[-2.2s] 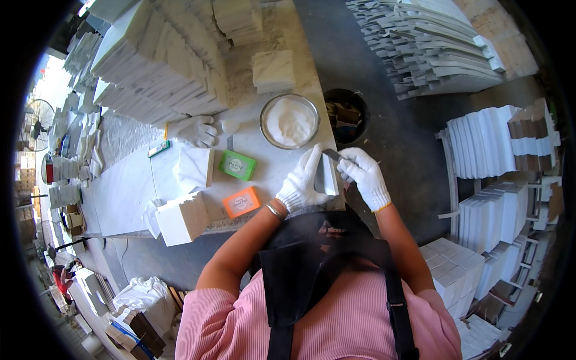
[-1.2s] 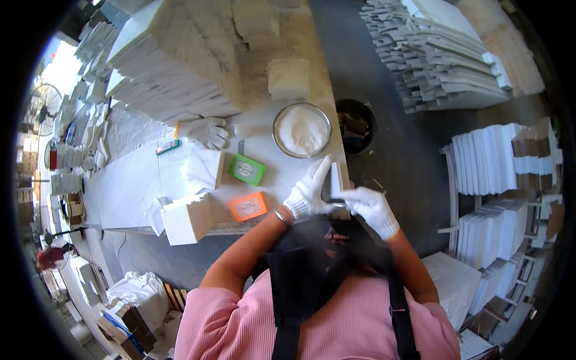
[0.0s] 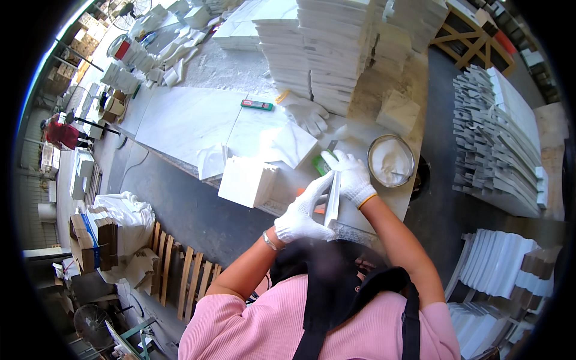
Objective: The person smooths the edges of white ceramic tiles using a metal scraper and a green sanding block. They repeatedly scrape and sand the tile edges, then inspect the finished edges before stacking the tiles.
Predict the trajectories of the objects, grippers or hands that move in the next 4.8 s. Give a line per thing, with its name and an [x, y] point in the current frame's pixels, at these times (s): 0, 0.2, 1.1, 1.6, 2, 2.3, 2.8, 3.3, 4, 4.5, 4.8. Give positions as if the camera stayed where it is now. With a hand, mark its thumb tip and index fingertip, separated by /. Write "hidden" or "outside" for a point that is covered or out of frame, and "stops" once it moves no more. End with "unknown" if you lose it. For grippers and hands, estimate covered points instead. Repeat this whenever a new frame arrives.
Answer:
white square marble tile: [332, 198] [332, 195] [355, 197] [359, 198] [353, 193] [352, 190] [365, 197] [353, 187] [339, 184] [345, 179] [358, 189]
green sanding block: [322, 164] [336, 163] [386, 205] [387, 193] [375, 207] [376, 202] [396, 173] [377, 191] [343, 158] stops
left hand: [334, 234]/[331, 174] [335, 231]/[325, 168] [353, 191]/[353, 182] [359, 192]/[364, 185] [356, 188]/[360, 181] [355, 185]/[360, 177] [364, 190]/[368, 182] [355, 183]/[358, 173] [339, 180]/[340, 171] [343, 175]/[345, 166] [355, 185]/[359, 176]
right hand: [326, 175]/[325, 153] [339, 172]/[340, 151] [399, 211]/[387, 185] [385, 209]/[397, 179] [375, 217]/[387, 186] [374, 217]/[382, 187] [389, 187]/[403, 157] [375, 207]/[383, 175] [375, 159]/[362, 152] [382, 195]/[374, 185] [373, 195]/[368, 192]

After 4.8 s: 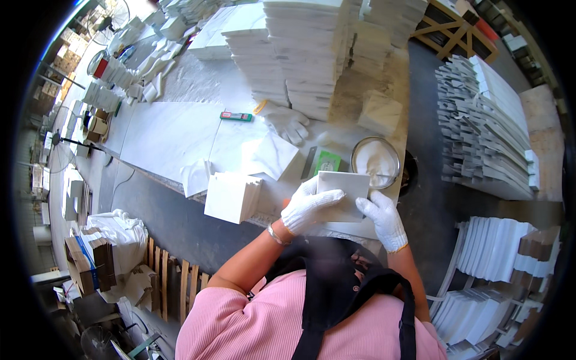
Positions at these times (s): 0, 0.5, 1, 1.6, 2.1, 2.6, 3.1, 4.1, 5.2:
white square marble tile: [343, 196] [346, 198] [349, 202] [351, 206] [345, 203] [341, 196] [194, 158] hidden [195, 174]
white veined marble tile: [275, 154] [275, 154] [275, 154] [275, 154] [275, 154] [275, 154] [275, 154] [275, 154] [343, 183]
left hand: [340, 193]/[343, 182] [304, 165]/[343, 176] [347, 202]/[350, 182] [352, 209]/[355, 194] [334, 200]/[342, 184] [321, 191]/[330, 178] [173, 158]/[180, 147] [238, 145]/[223, 125] [346, 205]/[334, 147]
right hand: [360, 200]/[354, 197] [366, 209]/[360, 210] [375, 187]/[384, 165] [350, 179]/[355, 157] [384, 185]/[388, 171] [377, 195]/[379, 179] [359, 214]/[357, 204] [356, 211]/[355, 201] [345, 191]/[339, 178]

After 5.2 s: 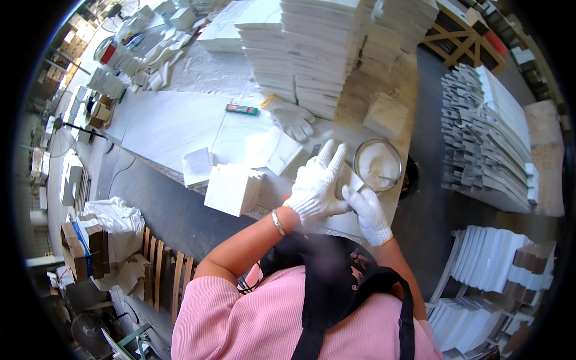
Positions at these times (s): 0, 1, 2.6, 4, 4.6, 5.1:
white veined marble tile: [346, 182] [354, 208] [357, 197] [397, 150] [391, 113] [390, 113]
left hand: [347, 204]/[338, 145] [347, 209]/[348, 195] [331, 175]/[344, 177] [320, 189]/[328, 184] [297, 174]/[282, 148] [293, 166]/[270, 131]
right hand: [346, 190]/[341, 177] [358, 179]/[364, 162] [375, 208]/[369, 202] [410, 160]/[403, 151] [411, 119]/[410, 116] [407, 164]/[404, 156]

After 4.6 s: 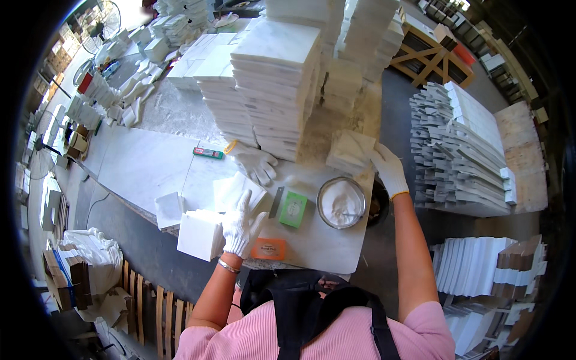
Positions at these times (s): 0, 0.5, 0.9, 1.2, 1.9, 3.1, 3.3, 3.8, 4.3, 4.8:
white marble tile with dark vein: [247, 189] [246, 192] [297, 217] [320, 237] [325, 244] [320, 247] [319, 247] [319, 249] [319, 252] [317, 247]
left hand: [264, 215]/[247, 191] [260, 207]/[236, 174] [305, 239]/[292, 191] [314, 261]/[314, 212] [306, 242]/[314, 230] [307, 244]/[313, 235] [306, 242]/[313, 233] [306, 243]/[313, 235] [310, 249]/[314, 237] [303, 238]/[312, 232]
right hand: [374, 152]/[373, 147] [371, 198]/[368, 190] [325, 227]/[316, 217] [327, 242]/[319, 231] [342, 251]/[332, 239] [355, 226]/[354, 214] [354, 230]/[347, 220] [345, 234]/[339, 223] stops

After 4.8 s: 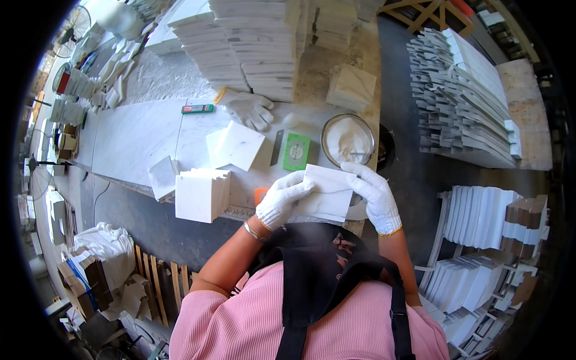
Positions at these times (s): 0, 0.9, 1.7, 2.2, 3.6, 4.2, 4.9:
white marble tile with dark vein: [327, 193] [330, 185] [356, 197] [357, 197] [327, 165] [321, 161] [319, 160]
left hand: [311, 184]/[320, 177] [319, 186]/[325, 173] [347, 191]/[344, 177] [348, 192]/[345, 174] [324, 171]/[321, 161] [318, 167]/[316, 158] [315, 166]/[312, 156]
right hand: [353, 179]/[345, 166] [356, 190]/[352, 173] [367, 210]/[372, 195] [367, 209]/[365, 200] [361, 159]/[367, 153] [371, 157]/[371, 155] [367, 156]/[364, 155]

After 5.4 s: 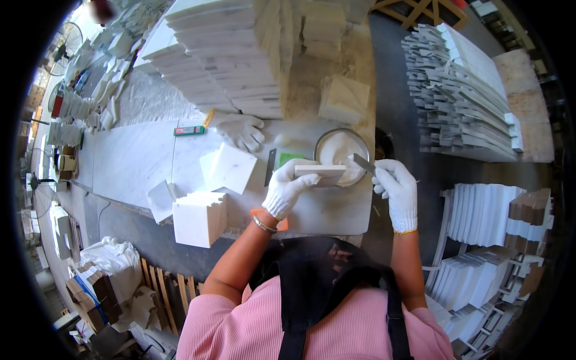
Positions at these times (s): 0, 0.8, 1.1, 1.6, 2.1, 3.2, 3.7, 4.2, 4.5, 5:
white marble tile with dark vein: [320, 173] [327, 163] [327, 162] [327, 163] [328, 166] [327, 169] [327, 168] [313, 183] [293, 188] [287, 179]
metal scraper blade: [364, 164] [359, 165] [361, 164] [363, 163] [349, 161] [348, 162] [371, 156] [346, 167] hidden hidden
left hand: [317, 177]/[314, 166] [327, 168]/[323, 156] [326, 167]/[322, 155] [325, 168]/[321, 156] [329, 172]/[328, 159] [331, 177]/[327, 162] [324, 177]/[320, 162] [309, 192]/[306, 178] [286, 198]/[284, 184] [283, 184]/[280, 172]
right hand: [379, 170]/[376, 165] [375, 174]/[373, 166] [378, 174]/[376, 166] [382, 174]/[381, 165] [370, 170]/[366, 162] [367, 173]/[365, 165] [384, 167]/[383, 159] [344, 151]/[348, 138] [287, 147]/[285, 128] [284, 143]/[279, 123]

